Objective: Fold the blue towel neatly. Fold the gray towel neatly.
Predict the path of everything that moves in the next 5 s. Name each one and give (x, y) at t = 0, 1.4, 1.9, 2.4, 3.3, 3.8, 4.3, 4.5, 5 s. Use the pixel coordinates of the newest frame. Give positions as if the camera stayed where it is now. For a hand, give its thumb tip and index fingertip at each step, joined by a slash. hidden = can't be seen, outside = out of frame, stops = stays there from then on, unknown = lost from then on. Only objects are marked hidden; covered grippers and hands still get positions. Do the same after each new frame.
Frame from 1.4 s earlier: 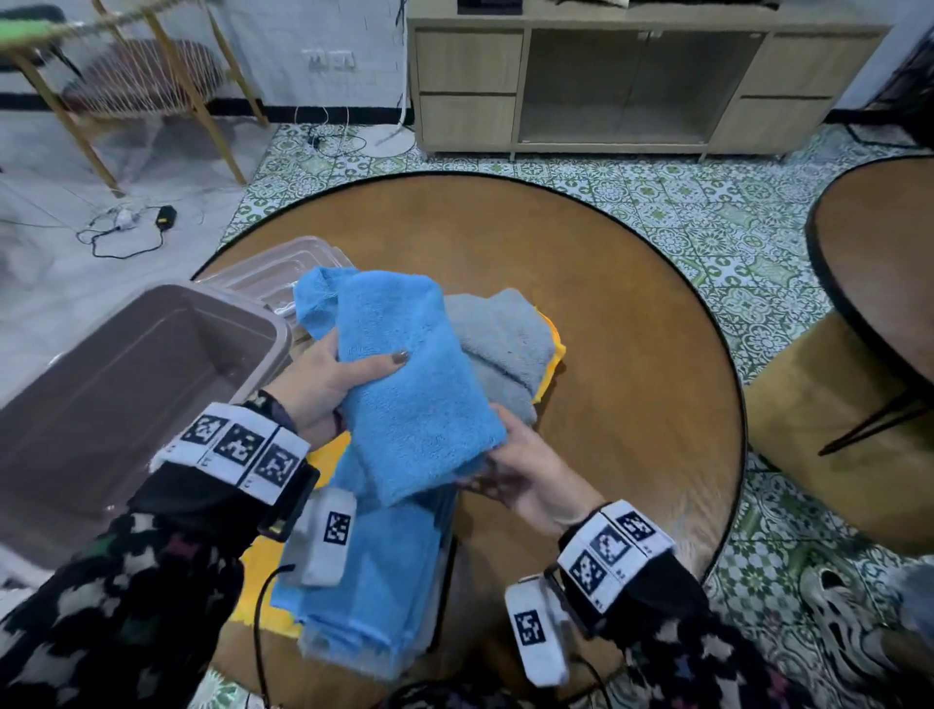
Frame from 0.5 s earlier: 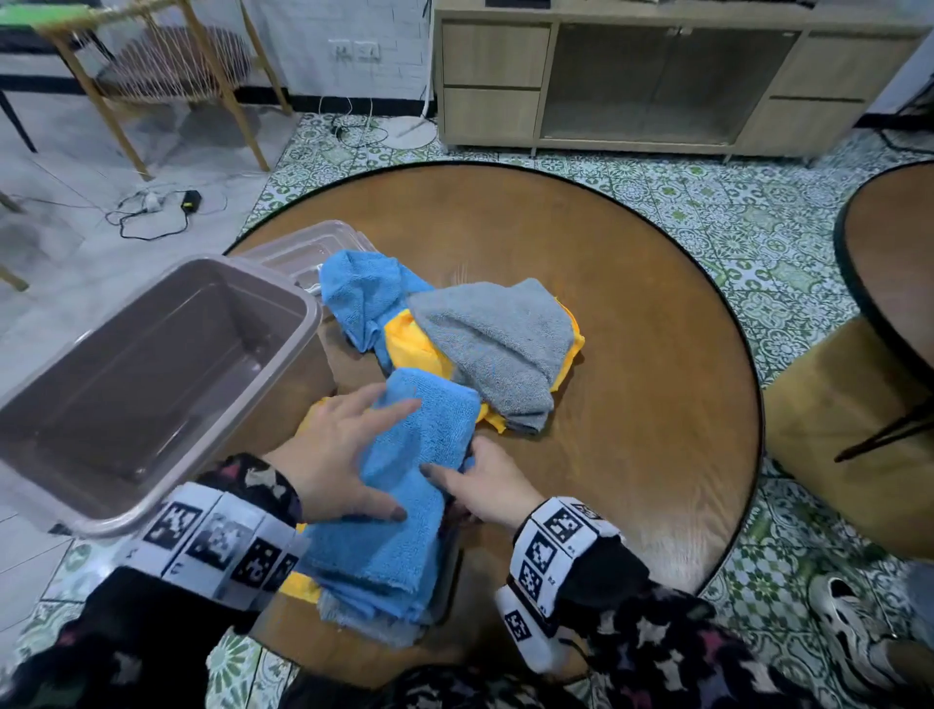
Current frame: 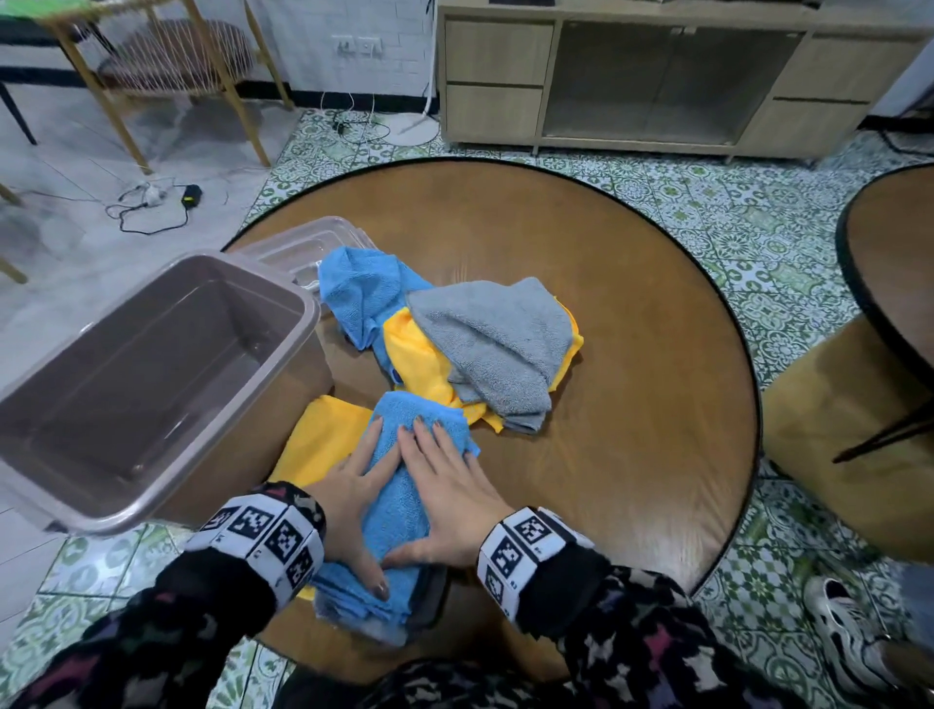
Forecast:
gray towel: (496, 344) (496, 344) (496, 344) (504, 277) (509, 293) (530, 402) (553, 367) (541, 357) (541, 378)
left hand: (393, 606)/(409, 428) (387, 388)/(394, 390) (434, 363)/(459, 332) (493, 221)/(504, 179) (532, 331)/(535, 302) (459, 198)/(533, 257) (463, 302)/(460, 262) (456, 299)/(467, 263) (487, 305)/(493, 248)
right hand: (382, 557)/(401, 423) (394, 503)/(390, 434) (393, 494)/(388, 425) (455, 408)/(460, 386) (585, 317)/(566, 277) (577, 367)/(555, 358) (638, 353)/(644, 319) (634, 350)/(637, 335) (609, 374)/(627, 352)

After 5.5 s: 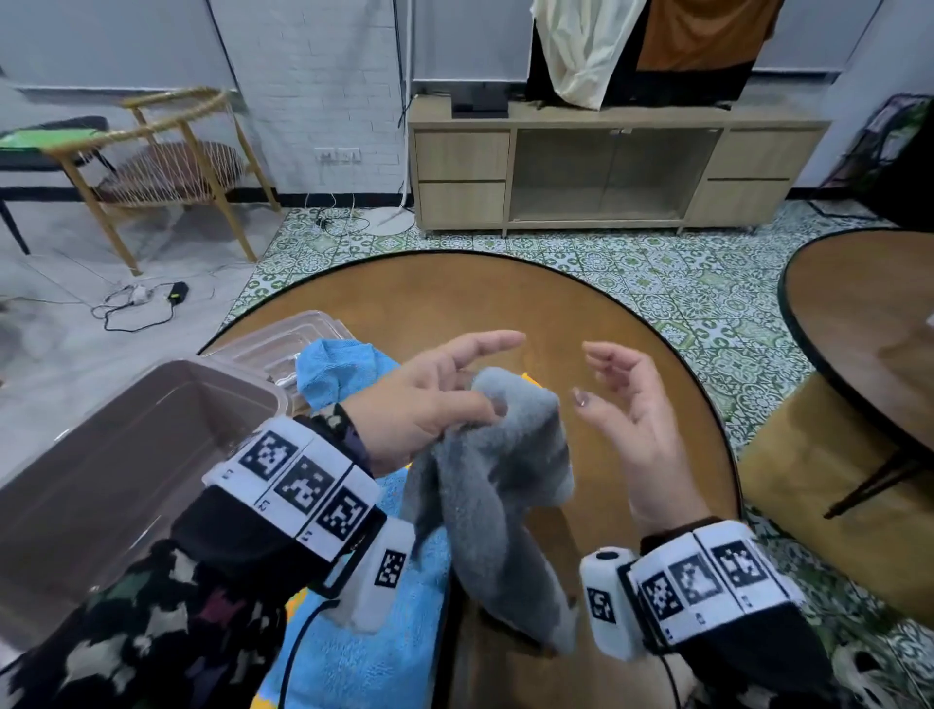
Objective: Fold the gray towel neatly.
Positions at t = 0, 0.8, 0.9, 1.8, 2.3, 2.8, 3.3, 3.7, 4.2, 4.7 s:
gray towel: (493, 490) (523, 479) (520, 485) (612, 322) (576, 558) (569, 517) (569, 524) (601, 531) (623, 485) (606, 542)
left hand: (513, 419)/(535, 341) (448, 413)/(449, 412) (444, 408)/(448, 409) (492, 296)/(504, 269) (550, 631)/(579, 653) (561, 589)/(529, 530) (512, 621)/(475, 588) (504, 612)/(498, 602) (514, 450)/(513, 421) (533, 627)/(521, 612)
right hand: (579, 404)/(584, 344) (592, 400)/(625, 409) (574, 421)/(606, 414) (747, 337)/(780, 309) (740, 627)/(720, 612) (656, 492)/(663, 443) (678, 508)/(689, 503) (709, 483)/(728, 474) (717, 418)/(712, 389) (728, 517)/(717, 504)

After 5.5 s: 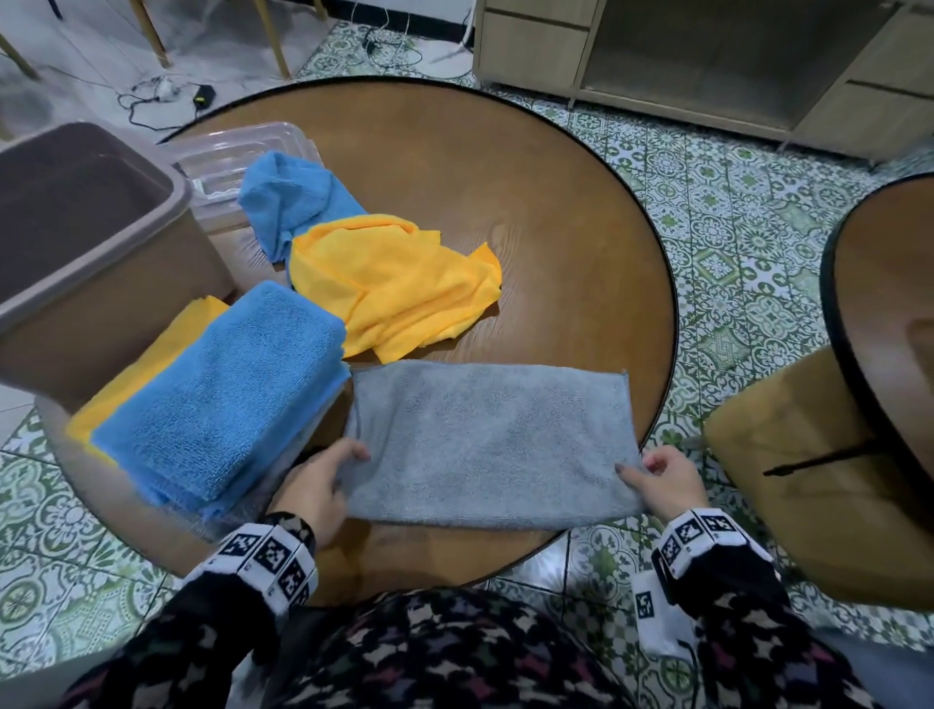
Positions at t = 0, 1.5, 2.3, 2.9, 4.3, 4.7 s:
gray towel: (490, 444) (507, 400) (479, 436) (486, 436) (561, 429) (560, 430)
left hand: (330, 491)/(370, 461) (406, 443)/(401, 385) (371, 486)/(365, 431) (370, 490)/(365, 433) (444, 481)/(462, 465) (442, 488)/(455, 470)
right hand: (616, 466)/(642, 471) (630, 432)/(622, 389) (571, 374)/(575, 374) (512, 439)/(533, 418) (627, 418)/(618, 413) (605, 420)/(637, 410)

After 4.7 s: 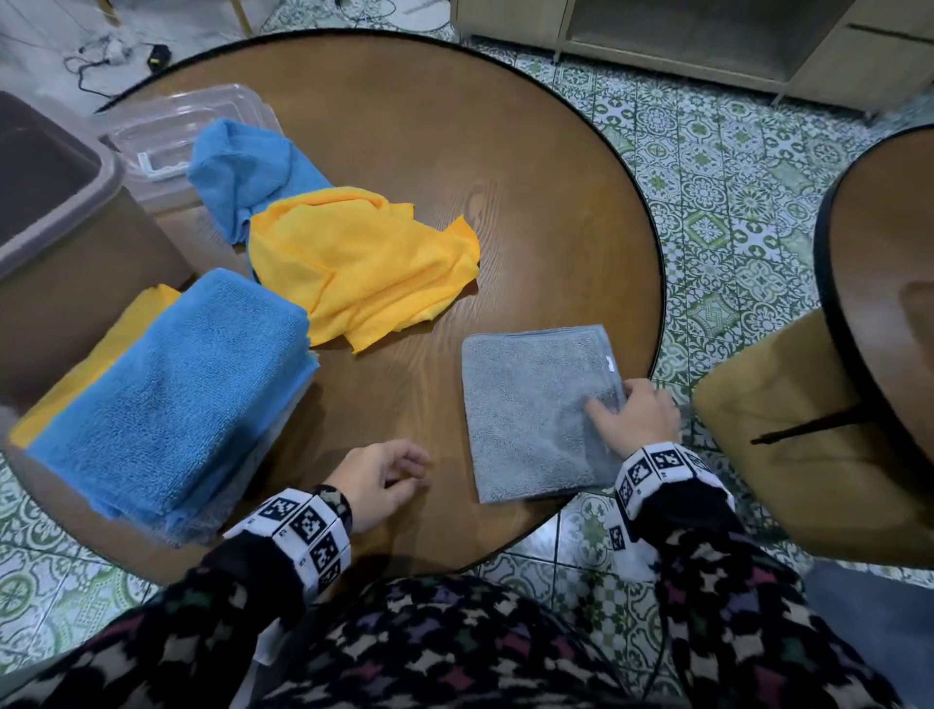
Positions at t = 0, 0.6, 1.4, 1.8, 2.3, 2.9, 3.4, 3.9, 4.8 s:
fluffy blue towel: (172, 390) (172, 390) (172, 390) (172, 390) (157, 384) (137, 357) (132, 365) (109, 344) (89, 333)
gray towel: (543, 414) (460, 431) (481, 449) (464, 449) (357, 467) (98, 410) (66, 421) outside outside
stack of folded blue towels: hidden hidden hidden hidden (268, 378) (212, 380) (224, 365) (188, 344) (208, 343)
left hand: (420, 481)/(434, 462) (406, 443)/(379, 413) (407, 449)/(426, 420) (310, 419)/(290, 346) (248, 449)/(193, 334) (163, 405)/(137, 313) (197, 422)/(169, 319) (131, 389)/(128, 295) (171, 394)/(140, 282)
right hand: (590, 403)/(622, 390) (531, 430)/(552, 387) (502, 427)/(514, 420) (489, 425)/(530, 409) (413, 434)/(422, 422) (321, 387)/(326, 372) (312, 401)/(321, 385) (284, 399)/(295, 381) (215, 423)/(218, 390)

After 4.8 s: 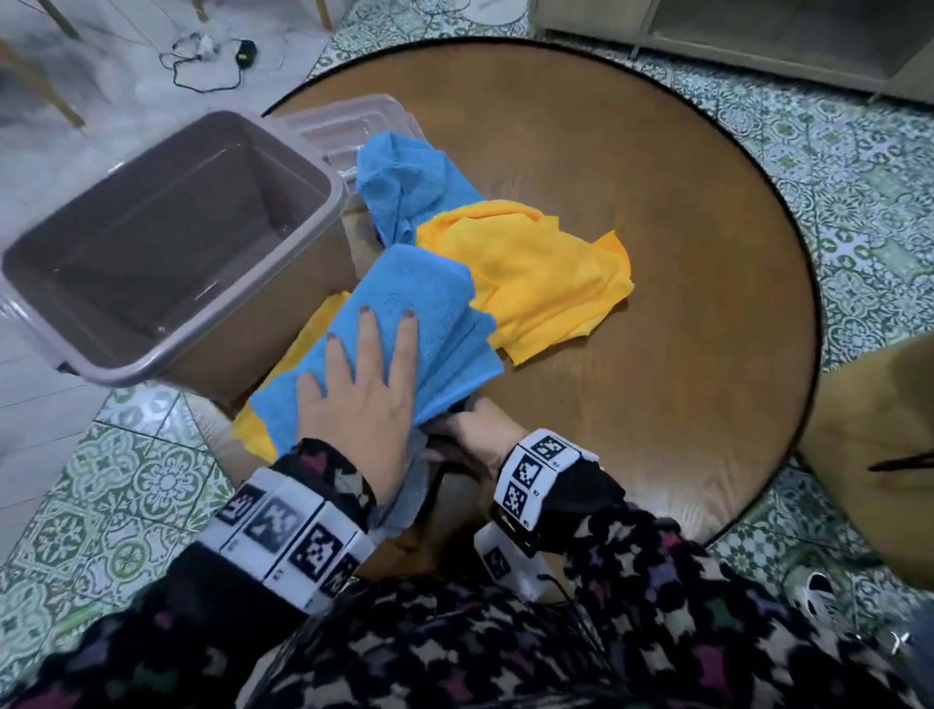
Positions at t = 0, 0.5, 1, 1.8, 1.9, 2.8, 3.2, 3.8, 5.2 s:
fluffy blue towel: (368, 351) (365, 358) (350, 348) (330, 333) (332, 333) (389, 328) (366, 257) (361, 307) (391, 373)
gray towel: (412, 468) (464, 403) stops
stack of folded blue towels: (455, 363) (450, 370) (412, 365) (400, 385) (397, 382) (402, 430) (402, 399) (399, 424) hidden
left hand: (410, 406)/(404, 304) (437, 420)/(395, 307) (532, 428)/(530, 353) (339, 333)/(331, 337) (347, 348)/(340, 330) (387, 380)/(382, 304) (347, 308)/(354, 207) (357, 366)/(387, 265) (495, 400)/(478, 342)
right hand: (417, 430)/(411, 398) (507, 385)/(495, 373) (550, 388)/(536, 362) (467, 388)/(475, 402) (434, 372)/(451, 397) (415, 379)/(416, 363) (429, 398)/(427, 390) (402, 404)/(396, 363) (439, 353)/(466, 366)

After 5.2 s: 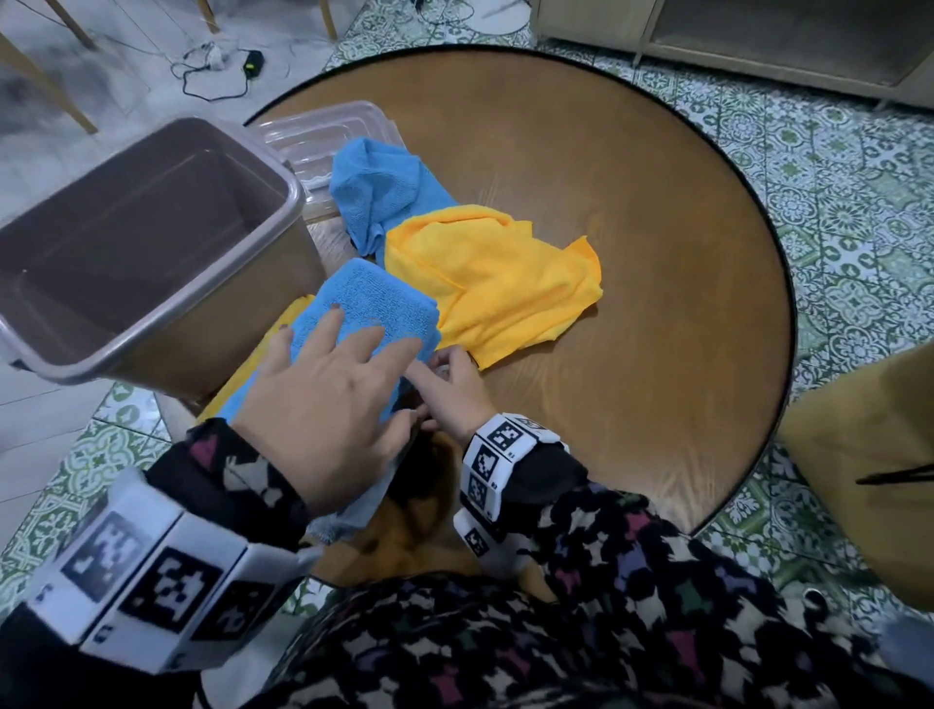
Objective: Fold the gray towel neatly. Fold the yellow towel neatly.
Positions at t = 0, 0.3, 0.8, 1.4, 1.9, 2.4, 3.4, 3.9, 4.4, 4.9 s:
yellow towel: (493, 281) (493, 281) (493, 281) (513, 351) (538, 392) (525, 431) (561, 383) (554, 392) (569, 382) (574, 371)
left hand: (417, 400)/(413, 343) (480, 413)/(472, 370) (519, 446)/(533, 414) (495, 470)/(513, 420) (581, 481)/(609, 463) (500, 450)/(459, 385) (479, 476)/(495, 472) (471, 473)/(493, 453) (546, 460)/(548, 458) (517, 366)/(504, 367)
right hand: (383, 354)/(416, 368) (440, 346)/(458, 367) (537, 353)/(534, 323) (604, 448)/(607, 450) (570, 467)/(561, 440) (568, 419)/(584, 406) (640, 468)/(640, 451) (624, 457)/(618, 433) (706, 379)/(692, 391) (701, 313)/(690, 316)

